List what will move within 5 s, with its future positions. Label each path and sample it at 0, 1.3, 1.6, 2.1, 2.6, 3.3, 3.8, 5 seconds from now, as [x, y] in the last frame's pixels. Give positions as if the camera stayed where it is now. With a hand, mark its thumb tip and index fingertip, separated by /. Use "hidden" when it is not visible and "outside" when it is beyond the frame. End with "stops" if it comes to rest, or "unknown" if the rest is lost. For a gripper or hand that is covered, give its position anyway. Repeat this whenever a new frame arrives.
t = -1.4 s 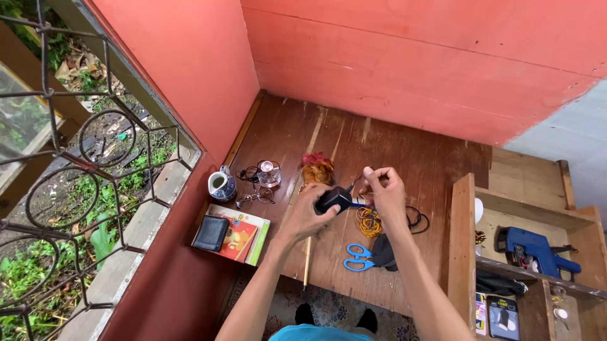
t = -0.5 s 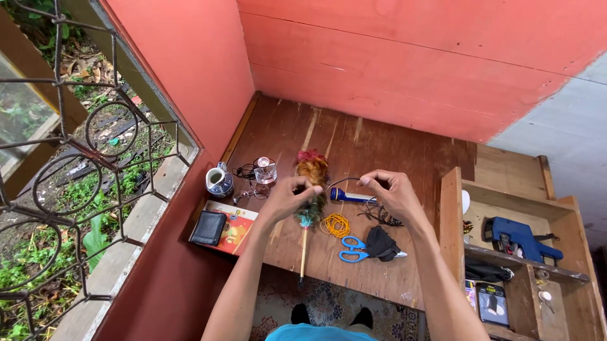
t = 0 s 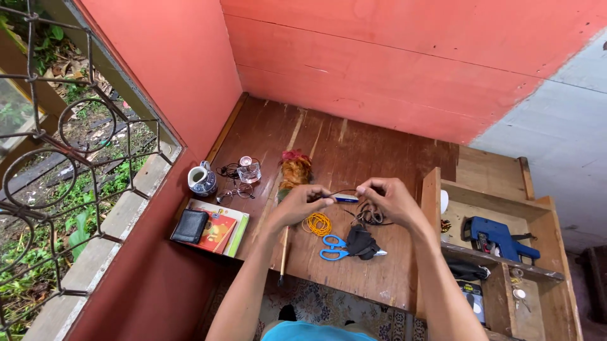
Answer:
black power adapter with cord: [314, 197] [341, 233] [338, 232] [334, 229] [336, 231] [337, 234] [327, 229] [316, 223]
left hand: [330, 203]/[330, 202] [336, 187]/[330, 190] [381, 202]/[374, 190] [335, 195]/[329, 182] [343, 206]/[336, 205] [348, 219]/[342, 222] [303, 237]/[297, 235] [300, 222]/[304, 214]
right hand: [361, 189]/[361, 195] [408, 198]/[406, 201] [397, 201]/[393, 204] [397, 199]/[395, 203] [386, 207]/[385, 212] [379, 214]/[375, 212] [379, 214]/[378, 212] [317, 232]/[321, 220]

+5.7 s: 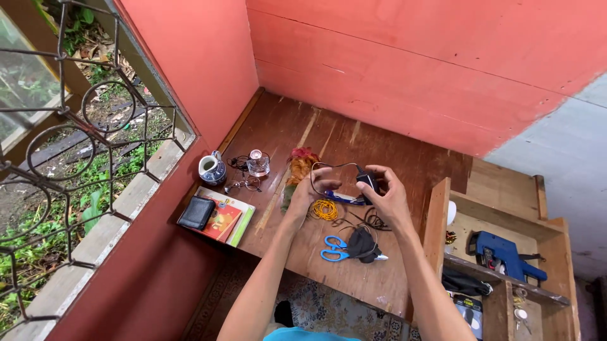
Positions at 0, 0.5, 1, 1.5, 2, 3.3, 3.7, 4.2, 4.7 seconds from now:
black power adapter with cord: [368, 184] [403, 201] [383, 228] [341, 231] [329, 247] [346, 244] [348, 241] [360, 251] [358, 241]
left hand: [312, 174]/[330, 170] [354, 211]/[357, 205] [383, 228]/[372, 214] [327, 228]/[343, 221] [318, 231]/[327, 224] [347, 245]/[344, 229] [339, 236]/[339, 226] [356, 250]/[361, 243] [362, 255]/[359, 236]
right hand: [359, 185]/[369, 166] [408, 195]/[396, 187] [387, 240]/[396, 214] [362, 244]/[353, 237] [355, 252]/[343, 241] [375, 242]/[371, 238] [379, 253]/[376, 248] [379, 242]/[366, 234] [366, 240]/[357, 239]

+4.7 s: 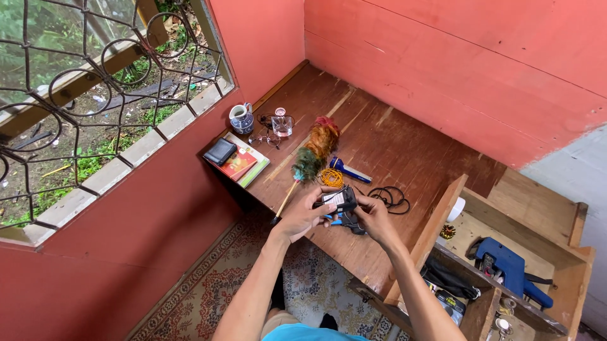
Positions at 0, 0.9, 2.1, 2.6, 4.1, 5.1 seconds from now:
black power adapter with cord: [340, 199] [329, 196] [332, 184] [341, 210] [336, 208] [307, 159]
left hand: [335, 205]/[339, 192] [321, 203]/[323, 182] [328, 191]/[322, 177] [331, 218]/[337, 198] [329, 216]/[334, 192] [299, 167]/[293, 155]
right hand: [350, 203]/[343, 201] [349, 209]/[353, 207] [342, 212]/[342, 211] [363, 189]/[364, 193] [357, 187]/[358, 183] [340, 218]/[330, 226]

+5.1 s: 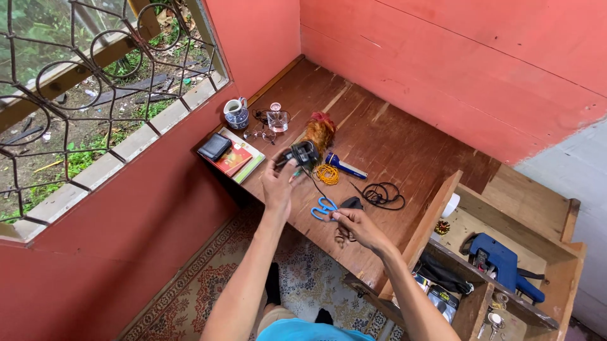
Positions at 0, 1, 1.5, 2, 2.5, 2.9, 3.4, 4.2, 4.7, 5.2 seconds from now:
black power adapter with cord: [303, 155] [309, 161] [332, 202] [327, 176] [300, 171] [317, 201] [325, 187] [316, 186] [326, 214] [323, 175]
left hand: [294, 163]/[288, 151] [303, 169]/[294, 152] [327, 209]/[330, 190] [314, 181]/[314, 172] [300, 179]/[288, 167] [313, 207]/[311, 189] [312, 192]/[316, 177] [313, 190]/[304, 177] [317, 216]/[326, 199] [313, 185]/[312, 169]
right hand: [336, 215]/[325, 222] [335, 195]/[333, 193] [352, 180]/[353, 179] [335, 195]/[330, 203] [330, 211]/[331, 207] [352, 186]/[353, 182] [348, 194]/[345, 190] [326, 218]/[323, 210] [351, 198]/[353, 196] [343, 198]/[339, 191]

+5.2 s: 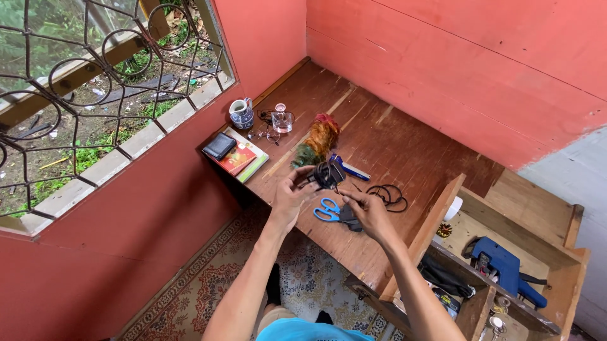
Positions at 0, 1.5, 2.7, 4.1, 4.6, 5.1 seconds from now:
black power adapter with cord: [326, 175] [322, 196] [330, 194] [334, 197] [340, 197] [342, 199]
left hand: [316, 184]/[316, 169] [320, 194]/[324, 182] [334, 200]/[327, 181] [329, 201]/[329, 185] [334, 199]/[331, 187] [341, 205]/[336, 184]
right hand: [345, 199]/[341, 192] [341, 205]/[339, 196] [347, 186]/[345, 184] [352, 195]/[348, 189] [337, 212]/[347, 183] [344, 215]/[354, 190]

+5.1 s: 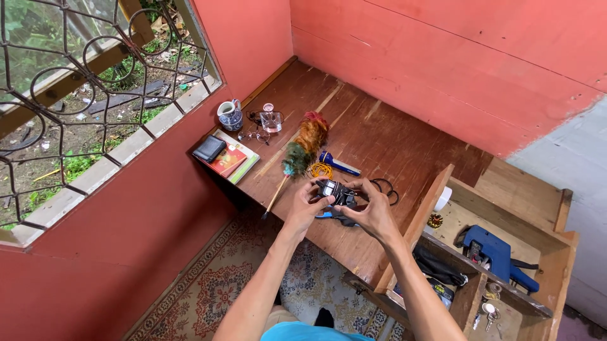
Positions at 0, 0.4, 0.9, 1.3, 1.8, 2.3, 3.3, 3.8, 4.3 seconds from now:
black power adapter with cord: [335, 193] [344, 203] [345, 224] [345, 266] [422, 305] [490, 317] [466, 217] [445, 235] [437, 240]
left hand: [334, 199]/[328, 179] [341, 215]/[335, 191] [343, 230]/[340, 209] [339, 268]/[340, 248] [406, 295]/[407, 284] [474, 305]/[465, 291] [452, 229]/[466, 205] [435, 238]/[449, 218] [425, 233]/[435, 223]
right hand: [337, 209]/[346, 184] [350, 216]/[363, 184] [345, 247]/[356, 210] [344, 286]/[357, 250] [446, 327]/[441, 297] [523, 340]/[512, 312] [466, 227]/[473, 219] [456, 240]/[452, 237] [449, 247]/[446, 241]

